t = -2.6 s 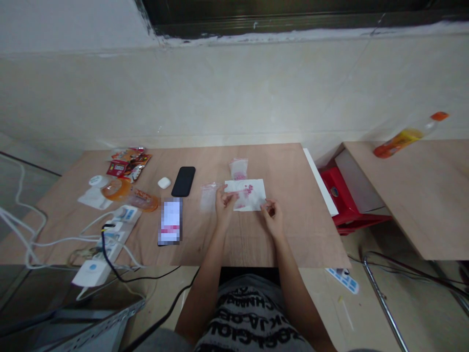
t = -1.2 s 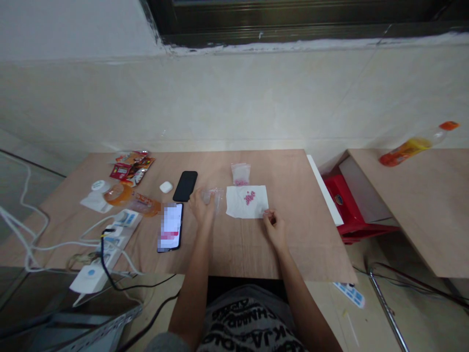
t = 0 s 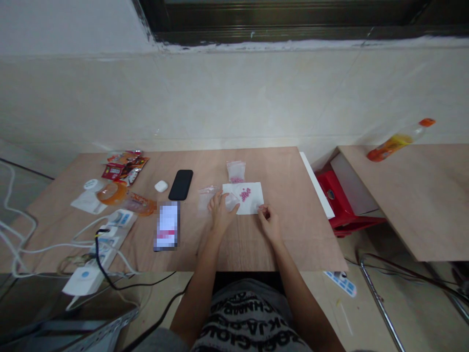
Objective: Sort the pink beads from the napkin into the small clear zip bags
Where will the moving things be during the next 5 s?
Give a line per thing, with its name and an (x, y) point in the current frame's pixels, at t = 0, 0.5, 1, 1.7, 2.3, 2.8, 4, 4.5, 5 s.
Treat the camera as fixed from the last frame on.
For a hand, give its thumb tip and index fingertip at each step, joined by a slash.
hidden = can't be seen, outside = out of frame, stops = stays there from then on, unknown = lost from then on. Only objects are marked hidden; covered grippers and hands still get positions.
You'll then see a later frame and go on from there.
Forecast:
right hand: (259, 211)/(258, 210) (254, 193)/(252, 191) (250, 190)/(249, 190) (250, 190)/(250, 190) (242, 200)/(241, 202) (246, 192)/(246, 192) (244, 197)/(244, 199) (243, 201)/(242, 202) (251, 189)/(249, 187)

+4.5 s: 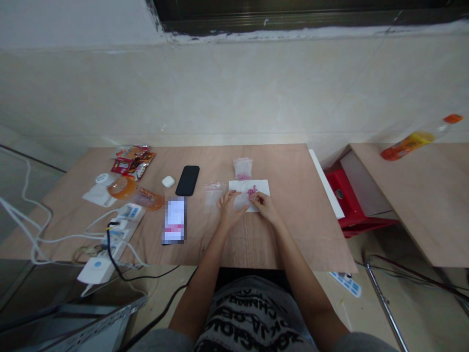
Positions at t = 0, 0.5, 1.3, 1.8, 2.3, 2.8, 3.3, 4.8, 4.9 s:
right hand: (250, 199)/(249, 199) (258, 186)/(256, 184) (256, 186)/(254, 186) (256, 190)/(254, 189) (249, 199)/(248, 201) (257, 190)/(254, 189) (258, 187)/(252, 187) (248, 199)/(245, 200) (249, 199)/(245, 198)

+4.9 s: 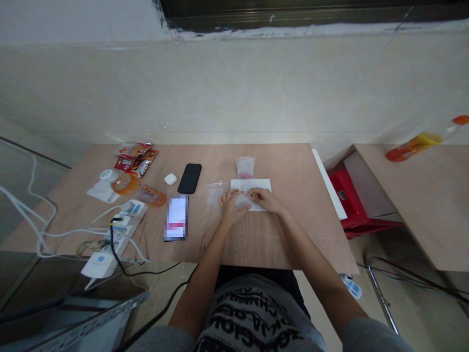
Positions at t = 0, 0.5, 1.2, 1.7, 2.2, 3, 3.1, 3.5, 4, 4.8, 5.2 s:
small clear zip bag: (243, 199) (242, 199) (243, 199) (242, 199) (242, 199) (247, 205) (248, 209) (252, 213) (253, 213) (259, 213) (258, 212)
left hand: (248, 205)/(243, 193) (249, 206)/(243, 193) (249, 206)/(243, 193) (249, 206)/(243, 193) (249, 204)/(241, 191) (253, 204)/(245, 194) (253, 202)/(244, 198) (256, 203)/(246, 199) (257, 204)/(248, 196) (258, 207)/(257, 197) (255, 205)/(251, 192)
right hand: (251, 198)/(247, 197) (262, 189)/(260, 188) (258, 190)/(258, 189) (259, 189)/(259, 189) (262, 192)/(260, 191) (252, 200)/(252, 201) (254, 200)/(253, 199) (254, 203)/(253, 198) (258, 203)/(256, 195) (264, 204)/(264, 197) (264, 203)/(264, 196)

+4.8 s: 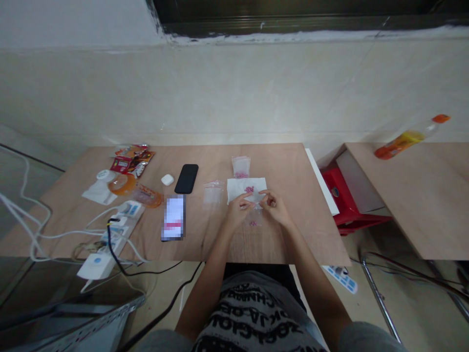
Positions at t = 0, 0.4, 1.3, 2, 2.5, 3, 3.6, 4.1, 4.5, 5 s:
small clear zip bag: (254, 210) (254, 210) (246, 174) (241, 165) stops
small clear zip bag: (213, 193) (213, 193) (213, 193) (213, 193) (213, 193) (212, 190) (214, 190) (234, 193) stops
left hand: (254, 204)/(252, 195) (251, 203)/(247, 191) (229, 196)/(227, 195) (231, 197)/(230, 197) (227, 196)/(226, 197) (220, 191)/(203, 190) (219, 194)/(206, 189) (241, 196)/(234, 184) stops
right hand: (259, 202)/(259, 195) (259, 201)/(259, 194) (246, 174)/(251, 163) (244, 164)/(245, 153) (262, 186)/(263, 182) (261, 193)/(259, 192) (259, 193)/(258, 192) (257, 187)/(254, 185) stops

